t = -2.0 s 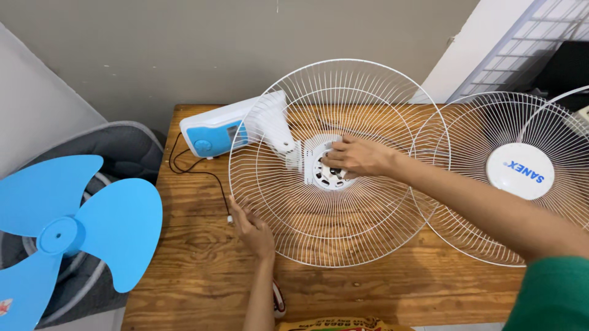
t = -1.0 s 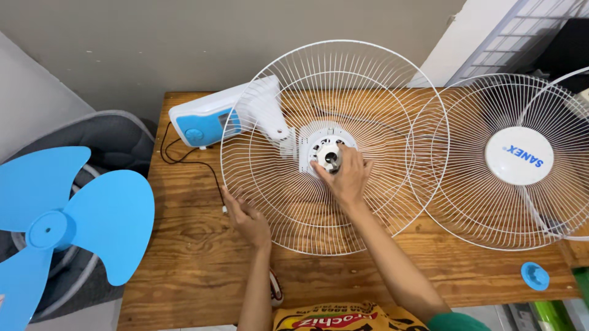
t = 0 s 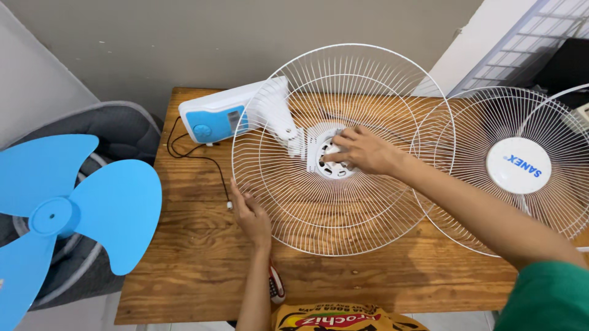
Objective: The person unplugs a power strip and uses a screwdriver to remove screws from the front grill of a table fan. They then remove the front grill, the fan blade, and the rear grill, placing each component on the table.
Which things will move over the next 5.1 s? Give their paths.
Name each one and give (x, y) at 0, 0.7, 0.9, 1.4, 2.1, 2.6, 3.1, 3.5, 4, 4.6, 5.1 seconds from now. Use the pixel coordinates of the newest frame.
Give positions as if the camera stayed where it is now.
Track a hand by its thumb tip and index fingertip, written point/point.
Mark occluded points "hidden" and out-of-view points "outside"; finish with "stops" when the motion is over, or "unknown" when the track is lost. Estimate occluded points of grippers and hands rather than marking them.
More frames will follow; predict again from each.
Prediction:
left hand: (246, 193)/(231, 179) (231, 181)/(240, 179) (213, 146)/(220, 138) (274, 146)/(283, 132) (283, 146)/(294, 128) unknown
right hand: (348, 171)/(319, 158) (316, 166)/(347, 144) (316, 162)/(345, 147) (319, 166)/(350, 158) (330, 182)/(327, 150) (316, 162)/(340, 150) (332, 177)/(332, 148) (314, 164)/(347, 154) (320, 171)/(339, 154) (311, 173)/(357, 156) (327, 182)/(330, 159)

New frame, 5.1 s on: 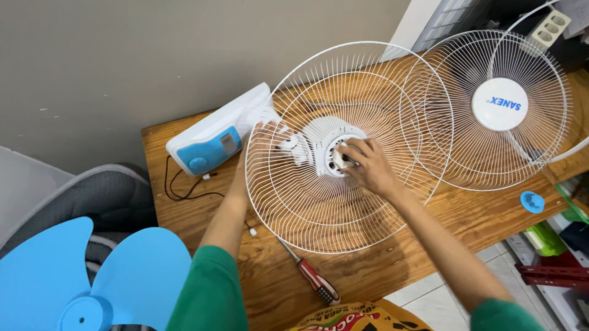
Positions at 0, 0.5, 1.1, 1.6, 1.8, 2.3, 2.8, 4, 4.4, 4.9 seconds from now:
left hand: (282, 144)/(290, 127) (281, 144)/(289, 127) (280, 145)/(289, 129) (280, 143)/(289, 127) (280, 145)/(289, 127) (284, 148)/(290, 127) (287, 150)/(286, 123) (256, 168)/(257, 147) (247, 170)/(262, 147) (235, 170)/(280, 154)
right hand: (341, 171)/(338, 150) (327, 173)/(362, 137) (359, 168)/(335, 150) (326, 167)/(355, 137) (330, 161)/(351, 142) (357, 170)/(339, 157) (328, 166)/(349, 139) (335, 173)/(345, 137) (334, 164)/(352, 142) (332, 178)/(343, 145)

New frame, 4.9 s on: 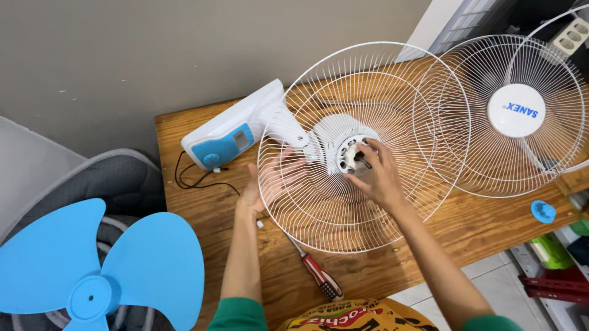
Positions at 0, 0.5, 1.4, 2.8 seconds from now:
white plastic grill lock nut: (357, 156) (359, 157) (359, 156) (359, 174)
white wire rear fan grill: (363, 148) (362, 149) (364, 149) (367, 167)
right hand: (344, 178)/(357, 145) (343, 166)/(362, 143) (344, 168)/(374, 142) (351, 190)/(364, 163)

